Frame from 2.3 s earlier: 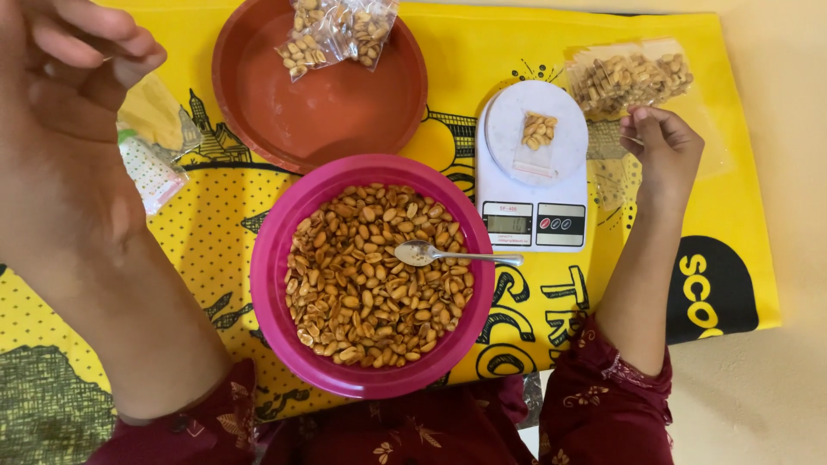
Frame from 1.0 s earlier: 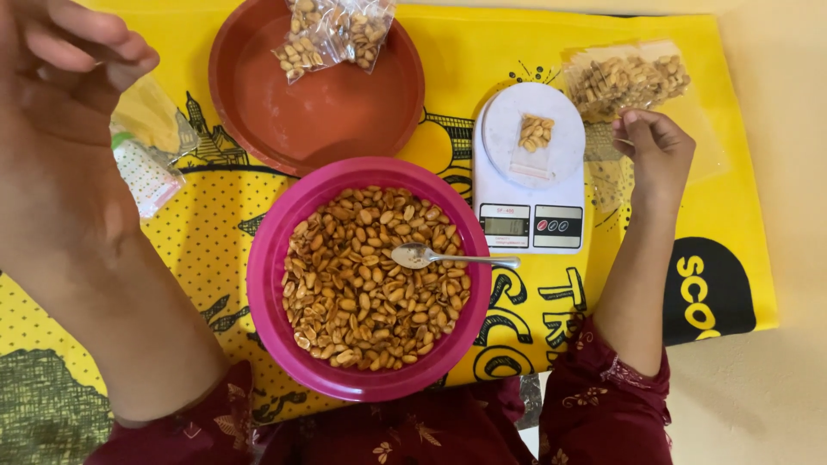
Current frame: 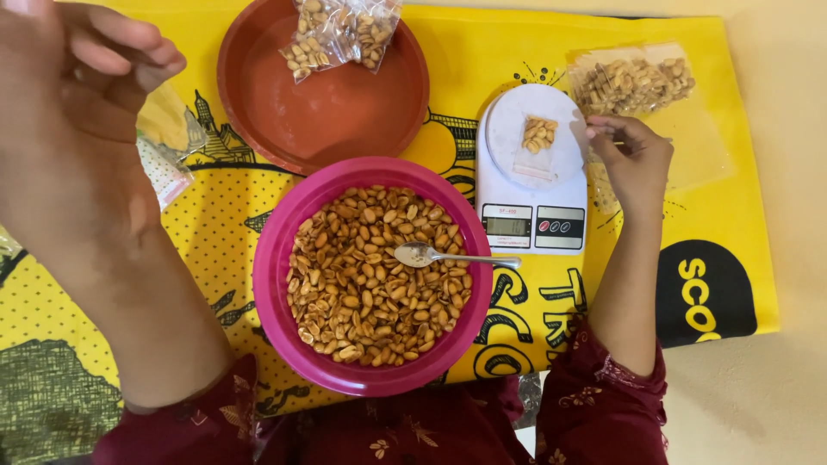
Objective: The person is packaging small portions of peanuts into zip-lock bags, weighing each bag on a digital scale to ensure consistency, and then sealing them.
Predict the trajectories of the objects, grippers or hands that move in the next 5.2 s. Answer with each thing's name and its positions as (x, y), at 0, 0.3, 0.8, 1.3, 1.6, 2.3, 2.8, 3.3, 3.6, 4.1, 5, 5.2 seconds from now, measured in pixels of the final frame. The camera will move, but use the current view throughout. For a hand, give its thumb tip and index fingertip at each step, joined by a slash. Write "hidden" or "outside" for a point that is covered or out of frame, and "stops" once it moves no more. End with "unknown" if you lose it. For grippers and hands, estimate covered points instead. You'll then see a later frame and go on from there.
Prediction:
small zip-lock bag of peanuts: (538, 143) (538, 143) (538, 143) (538, 143) (538, 143) (538, 143) (534, 140) (535, 141) (532, 150) (492, 182) (449, 194) (447, 208)
left hand: (39, 7)/(113, 74) (32, 4)/(102, 69) (21, 9)/(102, 79) (26, 19)/(104, 71) (73, 8)/(141, 63) (70, 47)/(117, 51) (85, 65)/(133, 57) (104, 53)/(150, 67) (115, 21)/(169, 67) (440, 213)/(445, 146) (434, 209)/(423, 197) (434, 220)/(441, 201)
right hand: (591, 131)/(592, 118) (592, 130)/(593, 116) (584, 130)/(588, 116) (570, 138)/(570, 128) (567, 140)/(567, 128) (554, 146)/(555, 133) (527, 188)/(534, 172) (528, 193)/(532, 169) (536, 184)/(528, 176) (514, 178)/(525, 155) (460, 210)/(466, 149) (469, 201)/(462, 181)

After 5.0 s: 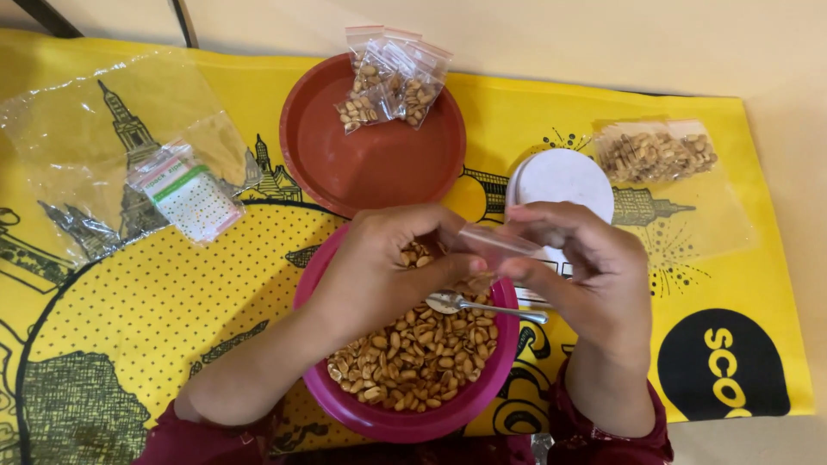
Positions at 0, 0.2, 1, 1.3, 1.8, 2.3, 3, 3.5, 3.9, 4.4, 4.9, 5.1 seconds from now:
small zip-lock bag of peanuts: (495, 251) (491, 263) (468, 250) (468, 254) (476, 251) (489, 259) (485, 243) (483, 249) (477, 232) (476, 225) (478, 244) (479, 246)
left hand: (484, 265)/(475, 253) (481, 274)/(489, 257) (479, 262)/(470, 282) (486, 268)/(460, 290) (485, 277)/(444, 286) (481, 267)/(482, 247) (468, 247)/(473, 232) (461, 237)/(472, 243) (461, 231)/(472, 213) (459, 224)/(472, 211) (473, 245)/(477, 235) (472, 247)/(474, 237)
right hand: (505, 266)/(515, 213) (514, 258)/(509, 240) (484, 277)/(498, 252) (485, 265)/(490, 257) (499, 252)/(502, 254) (532, 272)/(520, 231) (478, 254)/(491, 223) (496, 242)/(510, 238) (480, 239)/(487, 226) (486, 237)/(482, 211) (485, 253)/(485, 237) (489, 254)/(495, 239)

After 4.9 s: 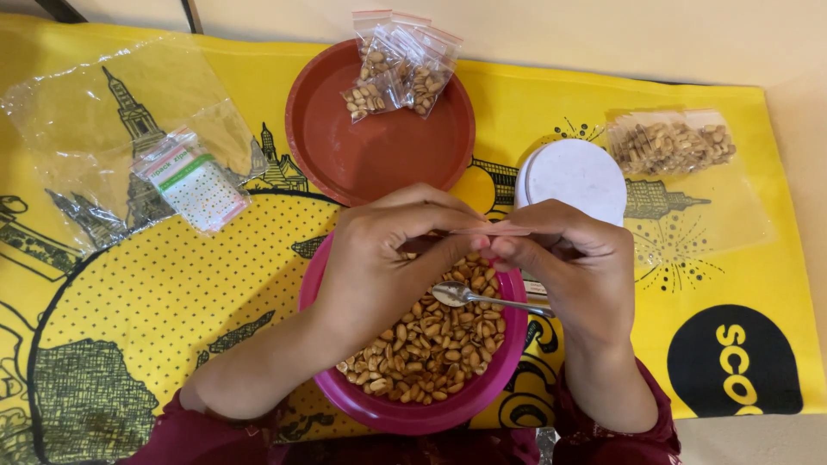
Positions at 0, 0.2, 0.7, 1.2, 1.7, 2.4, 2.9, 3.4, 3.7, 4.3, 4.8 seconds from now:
small zip-lock bag of peanuts: (488, 236) (489, 238) (485, 238) (483, 243) (478, 264) (503, 259) (498, 258) (508, 220) (504, 218) (502, 206) (499, 218)
left hand: (484, 237)/(488, 226) (483, 239)/(485, 229) (485, 242)/(486, 231) (481, 242)/(485, 233) (495, 265)/(487, 251) (481, 253)/(477, 254) (478, 259)/(475, 253) (484, 264)/(482, 207) (492, 269)/(486, 234) (496, 263)/(490, 229) (485, 242)/(485, 233)
right hand: (496, 246)/(496, 229) (499, 246)/(506, 231) (507, 246)/(503, 227) (498, 252)/(497, 225) (509, 259)/(509, 250) (534, 244)/(535, 239) (534, 247)/(533, 236) (495, 264)/(516, 204) (504, 248)/(510, 204) (497, 260)/(511, 208) (507, 242)/(517, 224)

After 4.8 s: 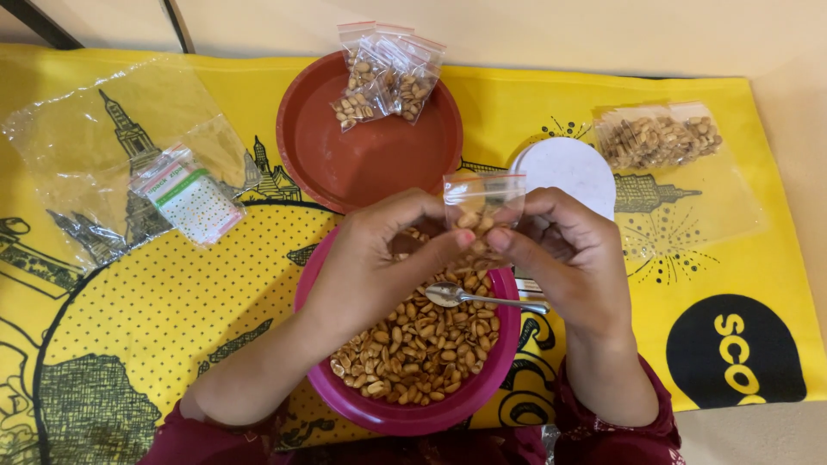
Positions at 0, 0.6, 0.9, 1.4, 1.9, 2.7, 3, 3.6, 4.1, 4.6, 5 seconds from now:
small zip-lock bag of peanuts: (483, 216) (488, 223) (494, 226) (475, 223) (471, 226) (469, 202) (460, 196) (462, 195) (465, 205) (465, 196) (454, 202)
left hand: (469, 239)/(469, 231) (475, 247)/(455, 257) (472, 246)/(470, 245) (465, 233)/(471, 221) (462, 232)/(458, 247) (468, 254)/(463, 199) (458, 244)/(454, 195) (460, 255)/(459, 191) (468, 260)/(464, 204) (473, 254)/(474, 211) (460, 247)/(472, 188)
right hand: (494, 240)/(502, 221) (472, 248)/(484, 223) (473, 247)/(482, 216) (473, 259)/(485, 221) (469, 255)/(471, 217) (482, 244)/(494, 206) (474, 261)/(483, 204) (476, 252)/(485, 210) (477, 247)/(495, 208) (480, 244)/(500, 209) (474, 247)/(483, 198)

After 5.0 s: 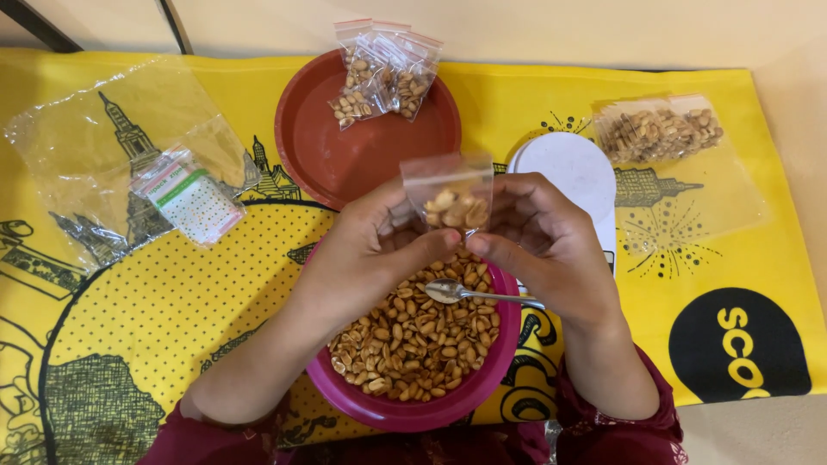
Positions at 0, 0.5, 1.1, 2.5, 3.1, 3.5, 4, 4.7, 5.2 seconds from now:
small zip-lock bag of peanuts: (451, 198) (462, 230) (467, 214) (462, 186) (450, 199) (453, 199) (475, 212) (682, 118) (690, 126)
left hand: (457, 243)/(468, 183) (467, 256)/(459, 209) (460, 253)/(457, 212) (453, 235)/(451, 193) (461, 249)/(458, 176) (457, 232)/(466, 184) (465, 242)/(459, 181) (378, 177)/(383, 139) (351, 167)/(362, 135)
right hand: (473, 242)/(481, 194) (476, 244)/(484, 204) (472, 251)/(480, 204) (480, 235)/(483, 213) (477, 239)/(481, 208) (480, 243)/(480, 193) (489, 227)/(501, 171) (702, 121)/(725, 114) (735, 110)/(735, 98)

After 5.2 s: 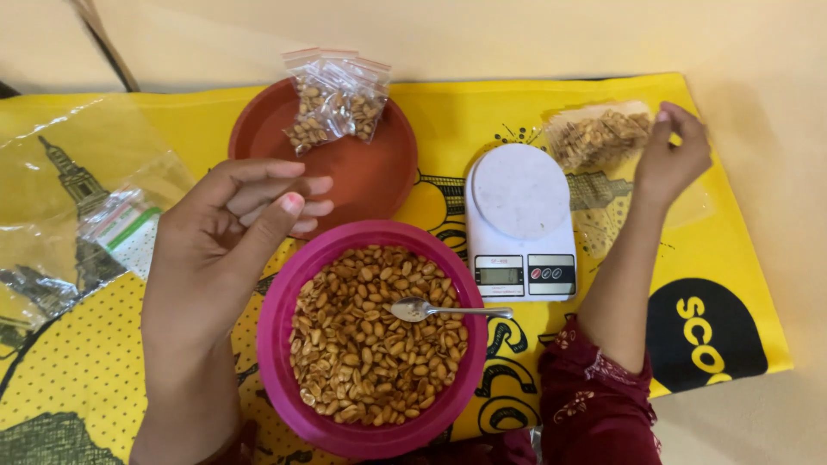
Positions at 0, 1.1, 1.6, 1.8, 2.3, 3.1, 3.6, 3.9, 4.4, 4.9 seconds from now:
small zip-lock bag of peanuts: (368, 105) (363, 107) (434, 103) (522, 168) (525, 198) stops
left hand: (292, 204)/(302, 171) (192, 247)/(206, 259) (151, 247)/(172, 257) (137, 236)/(151, 241) (256, 224)/(267, 227) (266, 216)/(278, 222) (257, 217)/(273, 223) (254, 220)/(269, 222) (260, 219)/(275, 222) (275, 233)/(283, 236)
right hand: (669, 115)/(668, 104) (377, 102)/(372, 97) (447, 108)/(460, 88) (548, 161)/(540, 151) (590, 180)/(572, 195) (624, 175)/(600, 189) (629, 176)/(604, 186) (624, 177)/(602, 192) (513, 236)/(523, 213) (529, 218)/(529, 207)

